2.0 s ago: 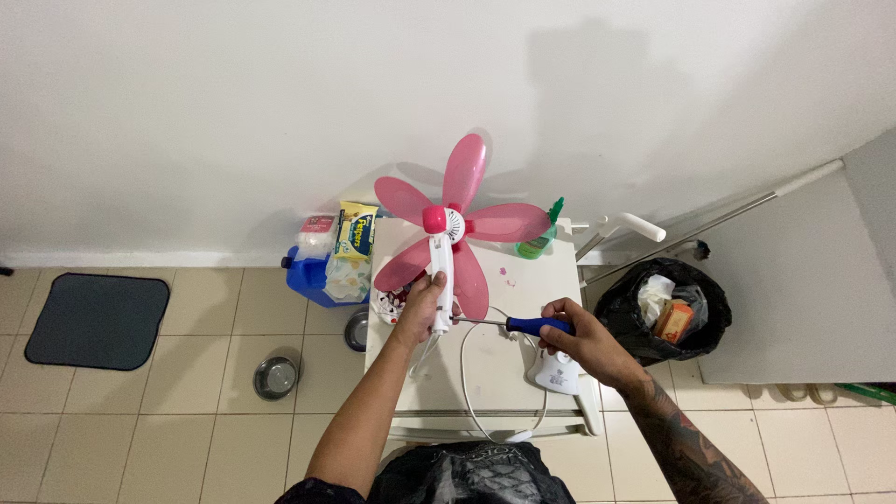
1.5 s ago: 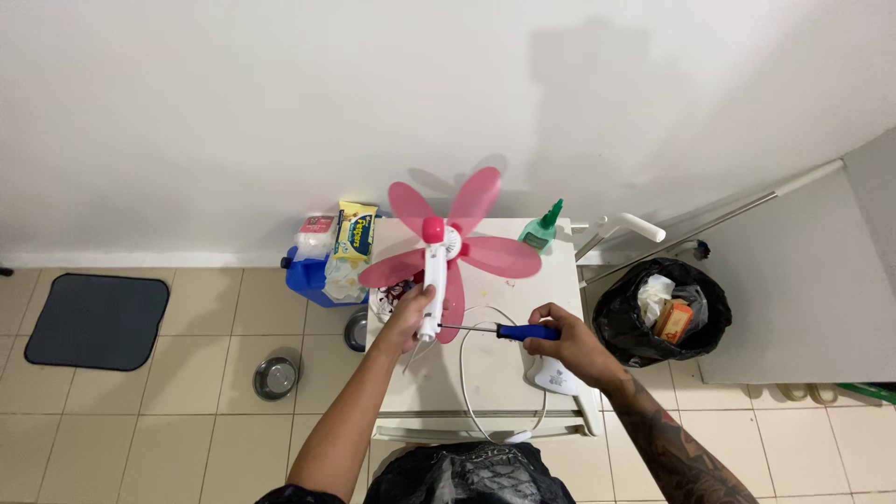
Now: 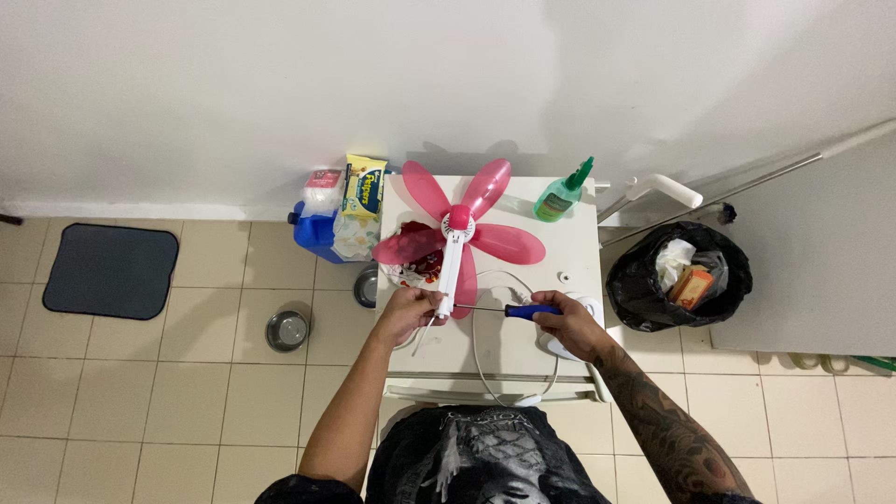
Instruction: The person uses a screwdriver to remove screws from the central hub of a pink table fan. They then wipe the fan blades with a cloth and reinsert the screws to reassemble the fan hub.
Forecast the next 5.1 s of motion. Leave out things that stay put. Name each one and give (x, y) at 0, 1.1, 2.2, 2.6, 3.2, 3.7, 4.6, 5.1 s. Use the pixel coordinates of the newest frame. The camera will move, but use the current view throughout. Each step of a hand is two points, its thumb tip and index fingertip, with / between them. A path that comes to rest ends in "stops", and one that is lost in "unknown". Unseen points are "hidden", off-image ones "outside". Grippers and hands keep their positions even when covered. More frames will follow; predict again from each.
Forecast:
right hand: (537, 314)/(533, 301) (553, 292)/(536, 310) (545, 293)/(528, 312) (544, 299)/(535, 306) (540, 305)/(533, 316) stops

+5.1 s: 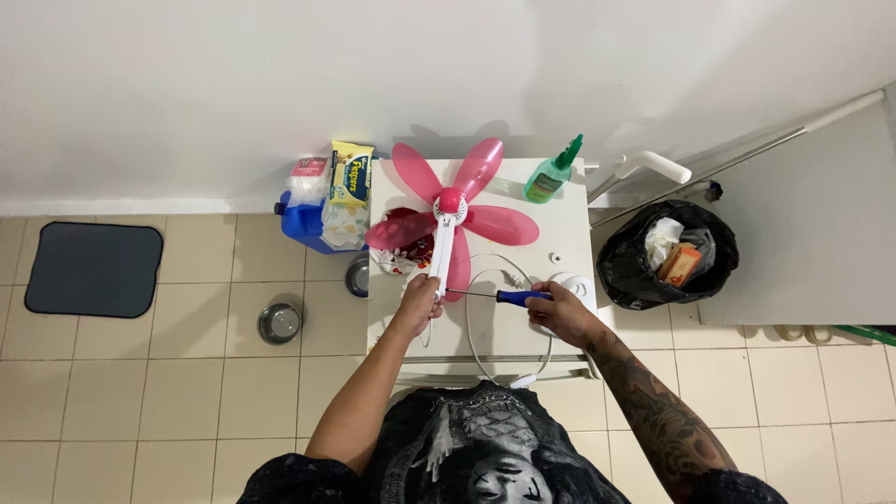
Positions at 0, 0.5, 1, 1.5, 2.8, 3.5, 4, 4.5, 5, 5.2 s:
right hand: (531, 295)/(529, 292) (535, 288)/(524, 304) (533, 281)/(521, 299) (531, 293)/(531, 299) (530, 299)/(531, 285) (531, 282)/(531, 287) (531, 289)/(531, 278) (534, 277)/(529, 288) (535, 276)/(526, 289) (529, 300)/(528, 284)

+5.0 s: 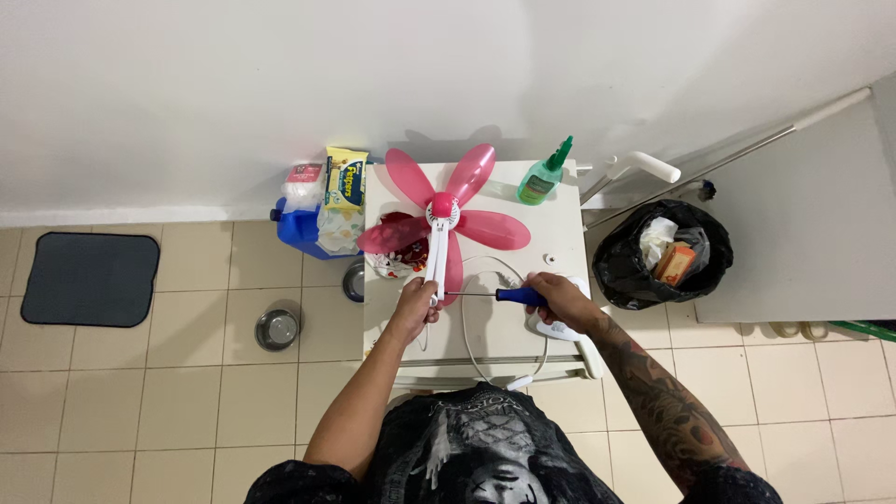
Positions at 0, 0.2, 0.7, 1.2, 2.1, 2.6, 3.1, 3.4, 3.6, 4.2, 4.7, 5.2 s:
right hand: (531, 278)/(523, 291) (526, 303)/(524, 286) (519, 304)/(522, 291) (522, 293)/(519, 293) (525, 293)/(520, 289) (531, 279)/(521, 284) (531, 275)/(527, 296) (532, 277)/(528, 295) stops

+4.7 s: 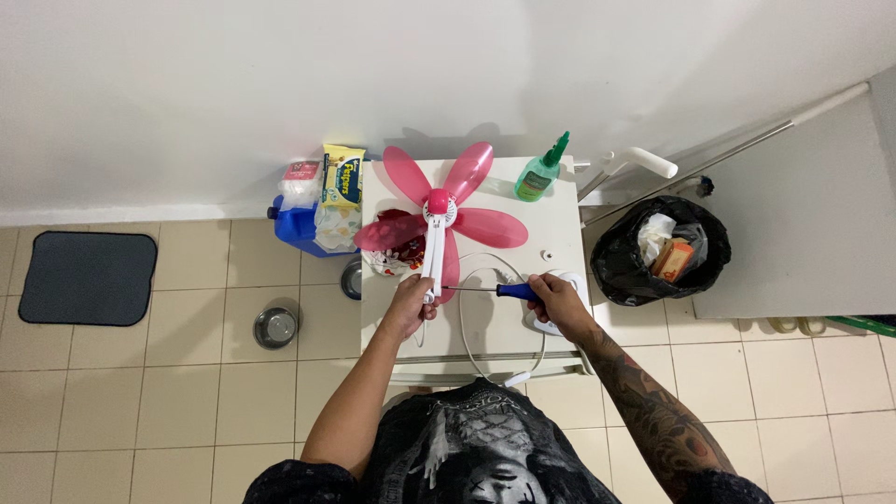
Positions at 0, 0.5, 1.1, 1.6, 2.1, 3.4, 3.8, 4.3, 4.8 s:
right hand: (533, 277)/(527, 291) (532, 279)/(527, 296) (527, 281)/(522, 290) (526, 290)/(528, 282) (527, 284)/(525, 280) (527, 278)/(526, 283) (522, 287)/(523, 277) (527, 288)/(529, 274) (520, 305)/(513, 287)

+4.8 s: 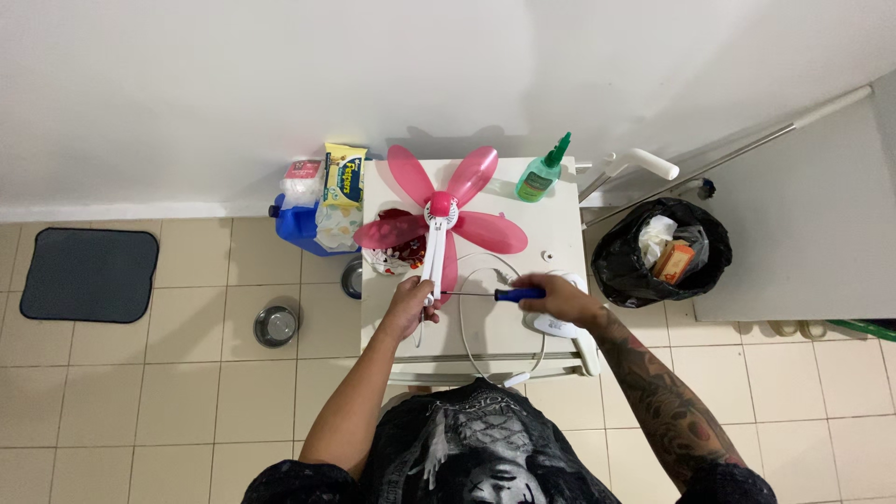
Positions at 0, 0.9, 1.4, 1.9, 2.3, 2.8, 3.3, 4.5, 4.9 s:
blue-handled screwdriver: (500, 295) (466, 255) (470, 261) (521, 270) (535, 280) (529, 295) (488, 274) (462, 267) (460, 267)
left hand: (432, 284)/(435, 288) (430, 273)/(446, 287) (421, 257)/(431, 257) (469, 253)/(465, 250) (504, 307)/(507, 304) (490, 306)/(488, 298) (421, 272)/(418, 269) (437, 283)/(442, 293) (437, 281)/(446, 291)
right hand: (521, 306)/(514, 288) (451, 283)/(451, 284) (456, 283)/(457, 279) (504, 294)/(503, 285) (521, 303)/(522, 297) (520, 319)/(525, 321) (477, 293)/(472, 287) (451, 286)/(451, 298) (449, 285)/(449, 297)

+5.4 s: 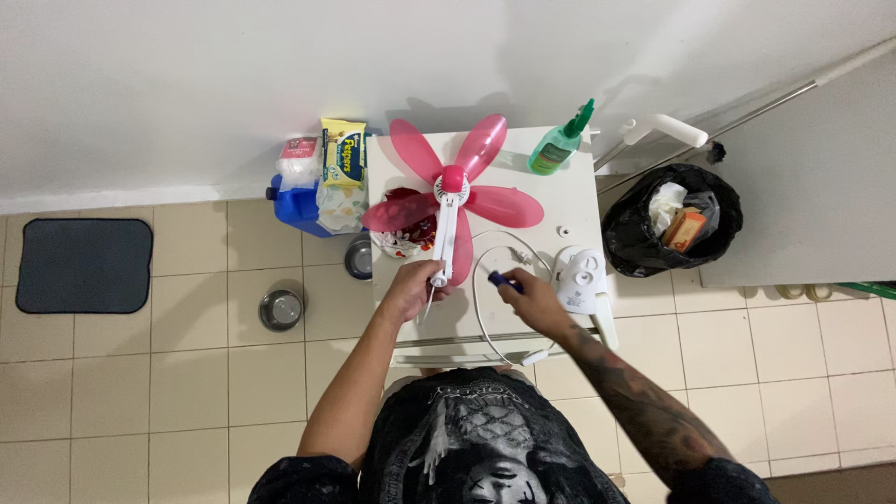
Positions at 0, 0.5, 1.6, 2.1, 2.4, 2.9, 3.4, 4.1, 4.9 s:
blue-handled screwdriver: (496, 279) (506, 261) (477, 244) (495, 246) (517, 255) (529, 264) (537, 260) (569, 259) (578, 246)
small metal screw: hidden hidden hidden hidden hidden (507, 289) (512, 284) (536, 282) (531, 270)
left hand: (439, 263)/(445, 272) (439, 262)/(448, 271) (445, 267)/(454, 273) (451, 269)/(455, 276) (453, 280)/(453, 274) (458, 289)/(446, 284) (461, 295)/(436, 272) (492, 297)/(490, 297) (517, 269)/(523, 264)
right hand: (502, 286)/(504, 281) (490, 278)/(496, 278) (464, 273)/(469, 266) (481, 277)/(487, 265) (506, 282)/(511, 277) (516, 285)/(522, 283) (522, 284)/(527, 279) (544, 283)/(554, 274) (545, 274)/(559, 268)

